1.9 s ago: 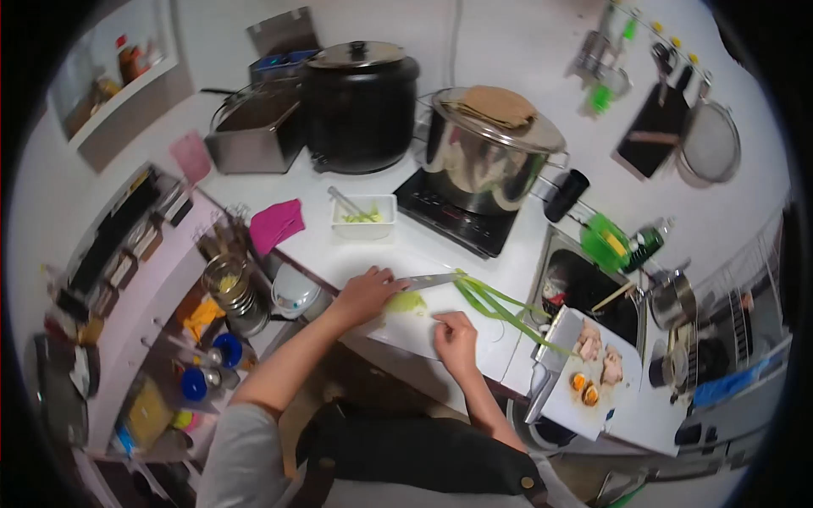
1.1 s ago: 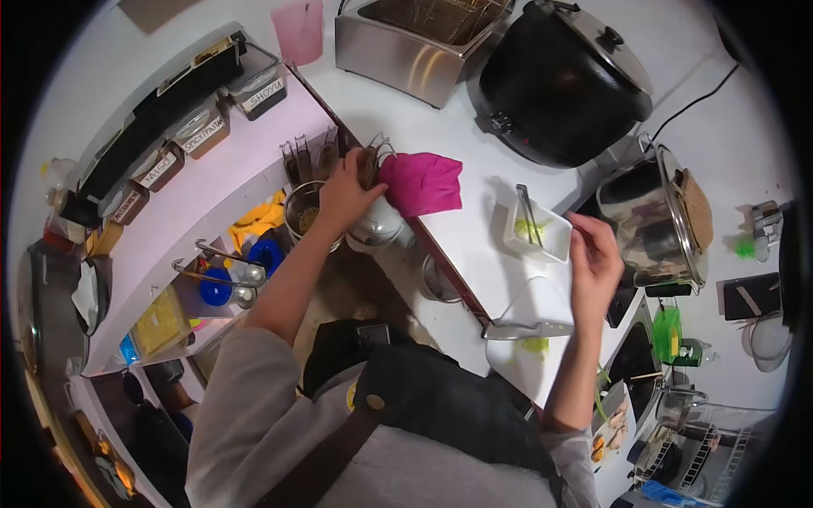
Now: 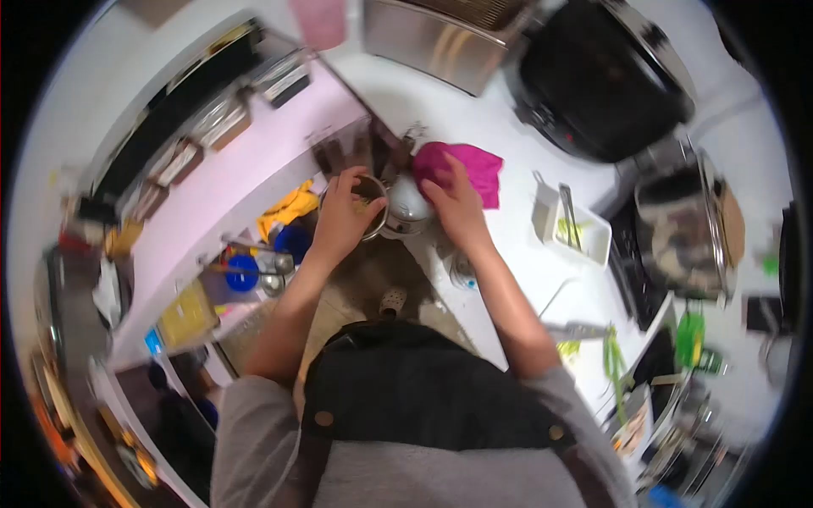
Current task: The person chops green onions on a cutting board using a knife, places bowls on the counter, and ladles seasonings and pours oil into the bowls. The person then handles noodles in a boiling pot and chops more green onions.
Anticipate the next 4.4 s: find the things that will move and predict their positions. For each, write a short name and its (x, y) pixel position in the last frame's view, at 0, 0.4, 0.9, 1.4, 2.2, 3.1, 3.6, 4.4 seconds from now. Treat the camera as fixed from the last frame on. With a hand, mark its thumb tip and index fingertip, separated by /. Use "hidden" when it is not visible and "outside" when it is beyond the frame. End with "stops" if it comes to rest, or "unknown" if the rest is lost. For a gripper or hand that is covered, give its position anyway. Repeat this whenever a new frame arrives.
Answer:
metal strainer basket with noodles: (366, 206) (345, 213) stops
large black bowl: hidden hidden hidden (219, 484) (217, 493) (181, 449) (206, 419) (224, 424)
left hand: (380, 202)/(363, 173) (308, 404)/(303, 402) (215, 480)/(221, 481) (215, 493)/(218, 490) (216, 501)/(214, 497) (181, 462)/(184, 452) (184, 425)/(180, 428) (188, 412)/(185, 412)
right hand: (426, 183)/(446, 157) (373, 340)/(370, 336) (312, 355)/(316, 350) (250, 419)/(254, 413) (244, 420)/(246, 412) (184, 433)/(189, 432) (227, 419)/(230, 411) (249, 431)/(251, 415)

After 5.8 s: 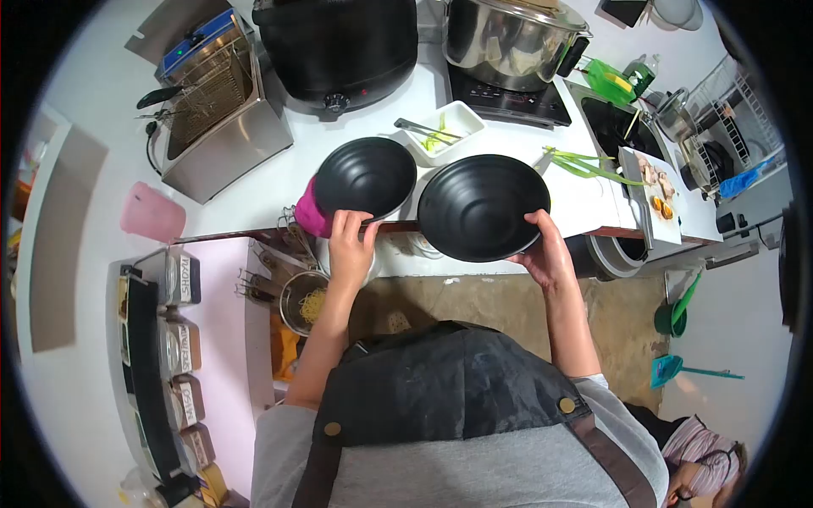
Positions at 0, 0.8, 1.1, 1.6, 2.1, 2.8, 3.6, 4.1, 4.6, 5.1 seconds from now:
large black bowl: (484, 208) (414, 168) stops
small black bowl: (365, 179) (323, 149) stops
clear tub labeled shoyu: (178, 276) (178, 276) (178, 276) (178, 276) (178, 276) (194, 295) (192, 283) (190, 288) (180, 281) (180, 281)
clear rectangular lid: (160, 273) (160, 273) (160, 273) (160, 273) (160, 273) (185, 287) (182, 264) (184, 258) (202, 226) (215, 220)
small metal ladle: hidden hidden hidden (125, 282) (123, 284) (171, 283) (154, 306) (142, 323) (143, 311) (143, 311)
left hand: (375, 224)/(368, 218) (273, 257)/(271, 248) (139, 315)/(119, 310) (141, 279)/(126, 261) (135, 277)/(125, 270) (180, 327)/(174, 326) (176, 299)/(180, 297) (167, 292)/(158, 293) (181, 233)/(176, 217) (240, 228)/(246, 210)
right hand: (529, 214)/(513, 209) (464, 189)/(462, 190) (491, 186)/(498, 177) (151, 255)/(159, 257) (168, 258)/(165, 251) (198, 271)/(194, 258) (193, 264)/(191, 250) (184, 301)/(193, 256) (216, 323)/(227, 272) (340, 201)/(338, 204)

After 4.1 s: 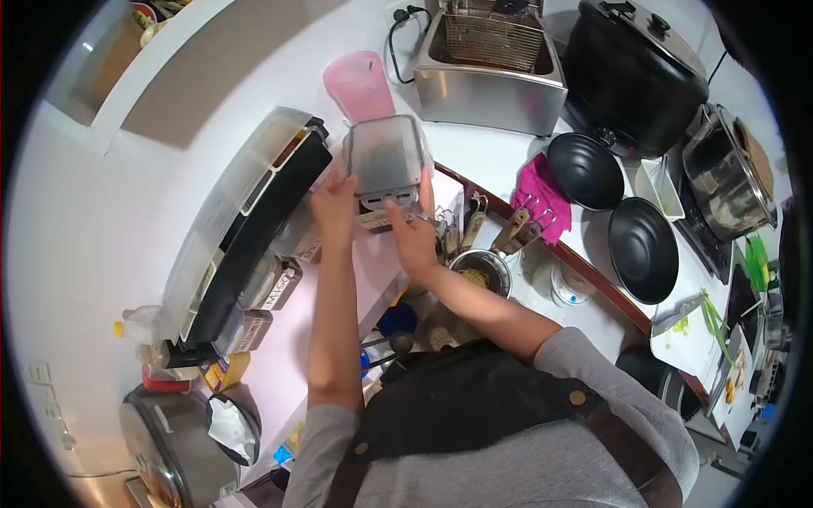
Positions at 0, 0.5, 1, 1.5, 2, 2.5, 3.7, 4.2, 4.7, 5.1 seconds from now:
small black bowl: (586, 171) (586, 171) (586, 171) (584, 171) (580, 155) (460, 160) (585, 158) (595, 169) (606, 182) (602, 169)
clear rectangular lid: (386, 156) (428, 142) (444, 146) (452, 169) stops
small metal ladle: (419, 216) (436, 204) (436, 204) (408, 187) (348, 138) (336, 156) (622, 161) (383, 124) (357, 195) hidden
left hand: (354, 176)/(335, 168) (423, 136)/(429, 117) (489, 180)/(503, 169) (386, 177)/(390, 172) (336, 111)/(337, 123) (307, 112)/(313, 126) (584, 145)/(580, 146) (337, 140)/(345, 143) (369, 208)/(365, 203) (388, 252)/(351, 234)
right hand: (389, 203)/(429, 169) (395, 245)/(434, 204) (595, 233)/(586, 231) (581, 195)/(583, 186) (593, 187)/(606, 176) (496, 166)/(501, 163) (589, 184)/(609, 178) (590, 195)/(611, 182) (598, 206)/(603, 191) (600, 194)/(590, 187)

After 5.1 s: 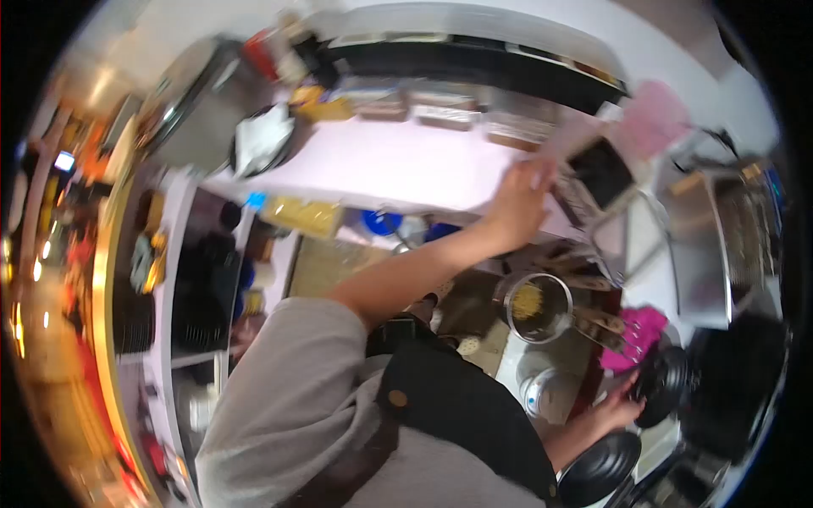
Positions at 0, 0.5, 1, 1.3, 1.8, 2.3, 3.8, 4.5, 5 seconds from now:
large black bowl: (601, 467) (601, 467) (601, 467) (601, 467) (601, 467) (598, 472) (685, 275) (675, 225) (688, 273)
red soup spoon: hidden hidden hidden hidden hidden (284, 131) (616, 149) (663, 194) (597, 180)
left hand: (546, 211)/(551, 167) (254, 213)/(256, 202) (144, 208)/(144, 204) (168, 194)/(171, 192) (205, 199)/(206, 195) (222, 149)/(233, 135) (605, 119)/(600, 122) (655, 179)/(655, 176) (599, 155)/(592, 154)
right hand: (648, 393)/(649, 381) (599, 392)/(617, 394) (208, 239)/(200, 232) (231, 243)/(226, 232) (450, 370)/(461, 365) (575, 490)/(580, 482) (680, 324)/(690, 315) (674, 270)/(680, 263) (676, 314)/(686, 318)

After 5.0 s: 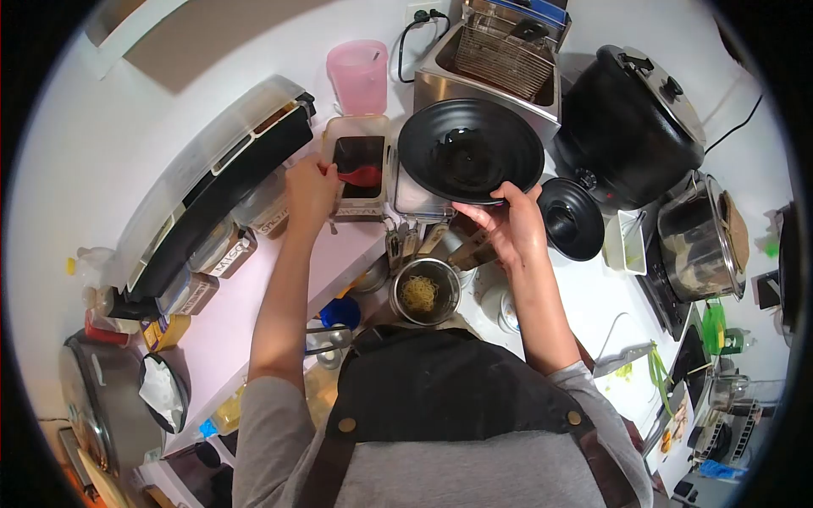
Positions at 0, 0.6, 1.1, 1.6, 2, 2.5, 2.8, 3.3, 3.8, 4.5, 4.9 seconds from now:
large black bowl: (471, 151) (463, 163) (441, 172) (613, 304) (620, 329) (609, 318) stops
clear tub labeled shoyu: (357, 169) (357, 169) (357, 169) (357, 169) (357, 169) (357, 169) (357, 169) (357, 169) (350, 172) (330, 150) (327, 153)
clear rectangular lid: (414, 193) (414, 193) (414, 193) (414, 193) (445, 160) (447, 142) (425, 122) (358, 149) (343, 149) (323, 136) (321, 135)
red soup spoon: (356, 177) (351, 165) (389, 148) (585, 290) (601, 320) (595, 311) stops
left hand: (333, 166)/(329, 170) (309, 158)/(312, 163) (346, 127)/(339, 137) (493, 172)/(485, 158) (470, 182)/(460, 171) (462, 154)/(453, 144) (402, 109)/(408, 111) (331, 151)/(305, 141) (319, 179)/(316, 193) (304, 167)/(315, 175) (307, 201)/(308, 196)
right hand: (493, 189)/(512, 174) (486, 200)/(513, 186) (471, 219)/(490, 186) (613, 353)/(624, 321) (613, 368)/(623, 345) (603, 359)/(612, 339) (602, 353)/(612, 336) (629, 345)/(662, 346) (354, 210)/(381, 147) (345, 161)/(338, 116) (438, 162)/(429, 132)

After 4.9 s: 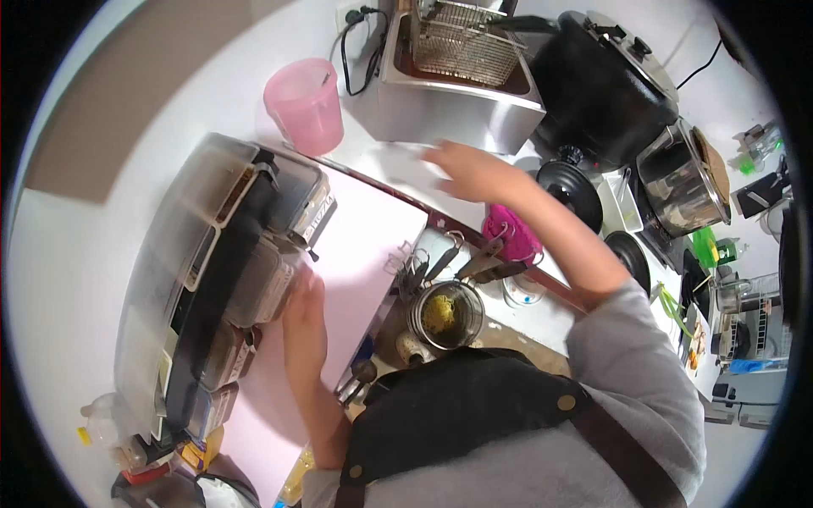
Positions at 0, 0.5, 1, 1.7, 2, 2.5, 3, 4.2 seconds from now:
large black bowl: (630, 262) (630, 262) (630, 262) (630, 262) (630, 262) (630, 262) (630, 262) (622, 279)
magenta cloth: (511, 234) (477, 197) (457, 193) (450, 175) stops
oil bottle with red cap: hidden hidden hidden (740, 194) (649, 295) (637, 307) (617, 281) (623, 242)
left hand: (314, 284)/(306, 272) (287, 408)/(263, 339) unknown
right hand: (439, 190)/(417, 157) (482, 199)/(473, 189) (480, 216)/(469, 192) unknown

